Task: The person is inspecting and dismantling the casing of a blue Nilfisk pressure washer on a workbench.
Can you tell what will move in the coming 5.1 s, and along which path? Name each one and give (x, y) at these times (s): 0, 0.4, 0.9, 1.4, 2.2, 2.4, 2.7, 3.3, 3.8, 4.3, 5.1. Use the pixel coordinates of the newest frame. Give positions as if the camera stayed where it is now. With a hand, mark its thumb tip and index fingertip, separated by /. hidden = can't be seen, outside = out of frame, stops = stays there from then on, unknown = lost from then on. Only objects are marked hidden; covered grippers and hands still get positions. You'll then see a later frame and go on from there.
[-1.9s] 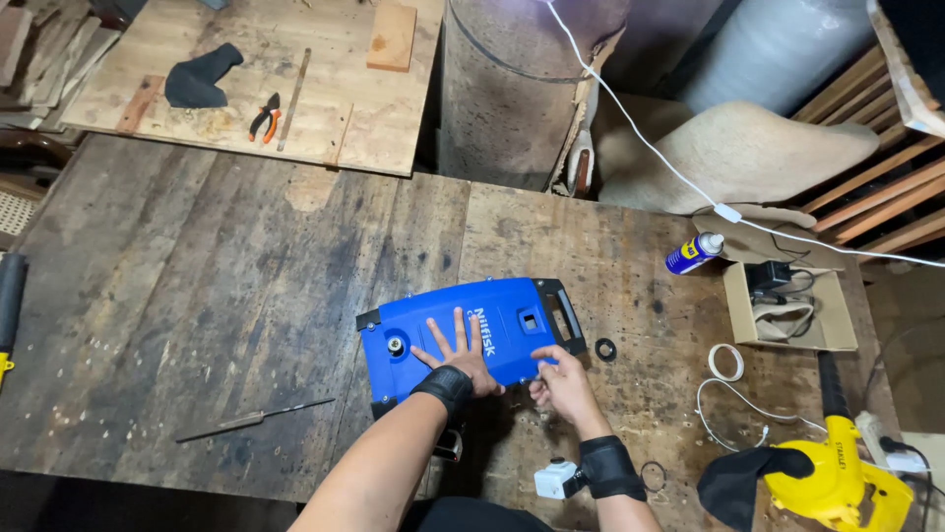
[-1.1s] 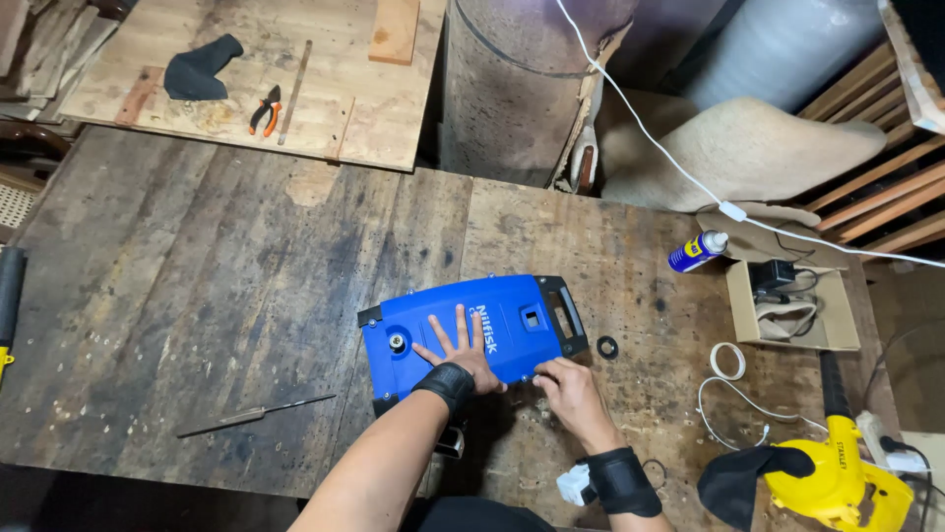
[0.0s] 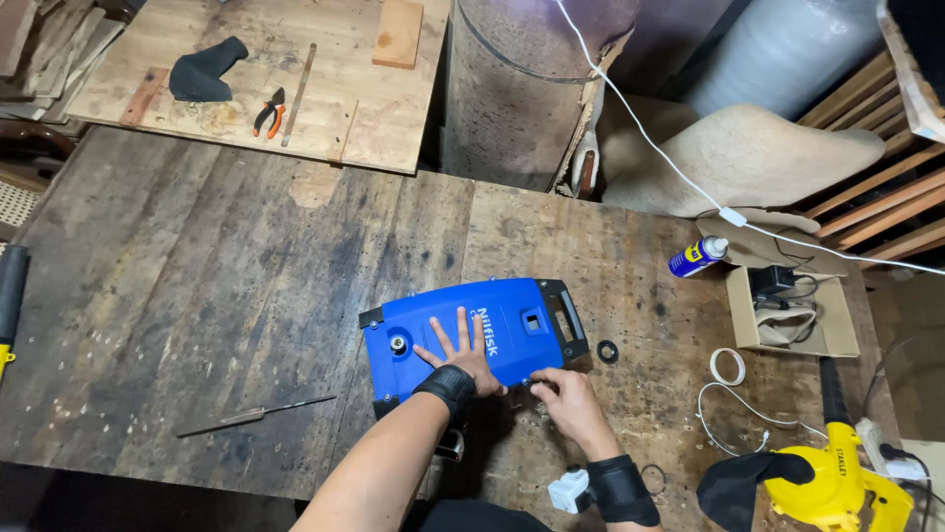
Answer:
small metal hex key: (532, 383) (533, 386) (535, 383) (536, 380) (538, 378) (554, 376) (587, 396) hidden hidden hidden hidden
left hand: (508, 393)/(474, 314) (508, 394)/(474, 315) (508, 393)/(474, 316) (508, 393)/(475, 316) (508, 391)/(474, 313) (509, 391)/(474, 313) (508, 393)/(475, 314) (484, 404)/(474, 313) (446, 393)/(492, 329) (441, 395)/(493, 342) (488, 408)/(492, 330)
right hand: (535, 388)/(532, 373) (536, 393)/(530, 376) (539, 362)/(544, 377) (545, 369)/(542, 377) (555, 367)/(559, 382) (557, 375)/(568, 393) (586, 394)/(594, 404) (547, 420)/(563, 420) (556, 405)/(556, 406) (570, 421)/(576, 418) (547, 403)/(544, 404)

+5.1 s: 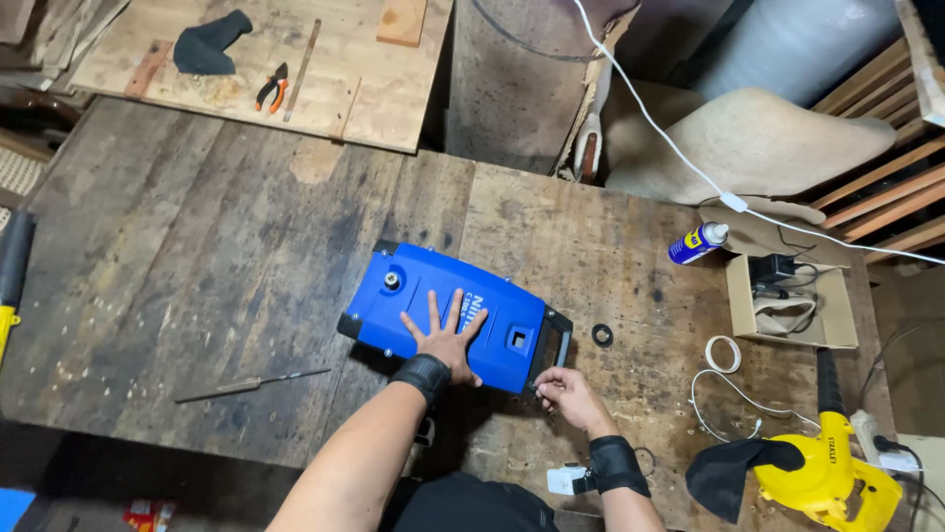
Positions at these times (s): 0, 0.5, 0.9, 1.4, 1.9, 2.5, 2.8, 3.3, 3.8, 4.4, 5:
right hand: (539, 386)/(536, 387) (531, 386)/(531, 388) (531, 390)/(533, 390) (540, 390)/(537, 388) (543, 434)/(560, 431) (569, 416)/(577, 413) (566, 406)/(571, 400) (562, 409)/(567, 406) (556, 414)/(561, 410) (558, 413)/(561, 414) (549, 403)/(551, 393)

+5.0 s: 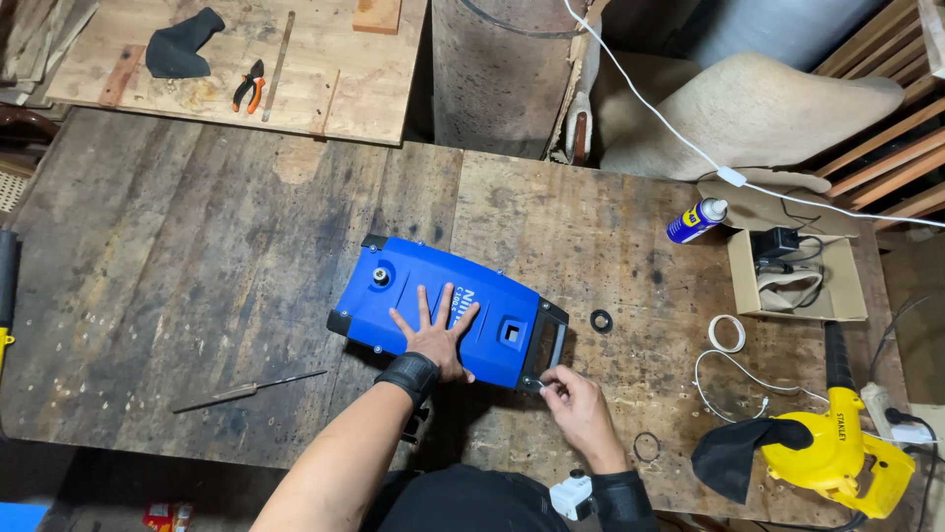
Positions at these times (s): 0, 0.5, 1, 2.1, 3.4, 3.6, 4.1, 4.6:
right hand: (543, 391)/(545, 380) (538, 389)/(527, 368) (528, 368)/(529, 348) (543, 379)/(540, 375) (535, 375)/(544, 373) (532, 373)/(528, 366) stops

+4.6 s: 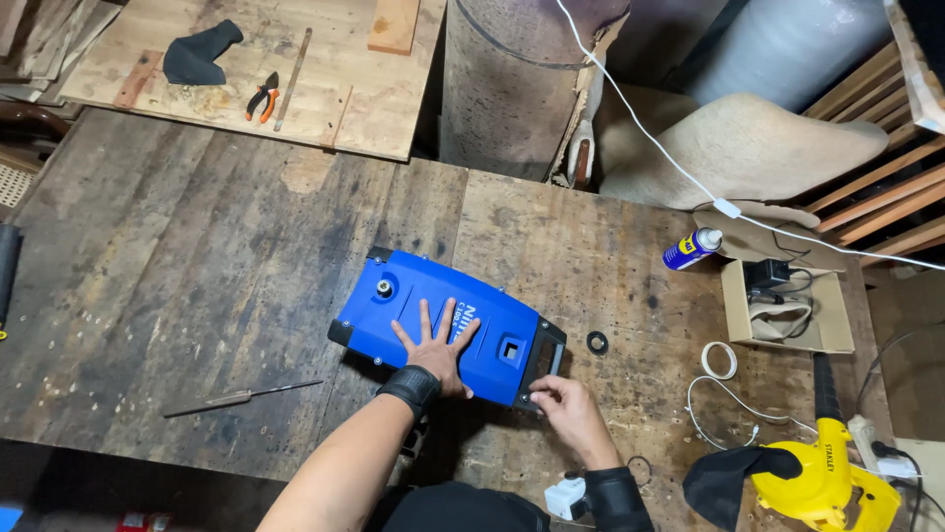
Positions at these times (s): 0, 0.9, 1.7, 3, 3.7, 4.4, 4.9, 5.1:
right hand: (535, 396)/(532, 388) (527, 400)/(521, 393) (536, 398)/(531, 387) (534, 382)/(533, 381) (538, 391)/(539, 381) (535, 375)/(532, 369) (535, 390)/(548, 410) (535, 386)/(544, 400)

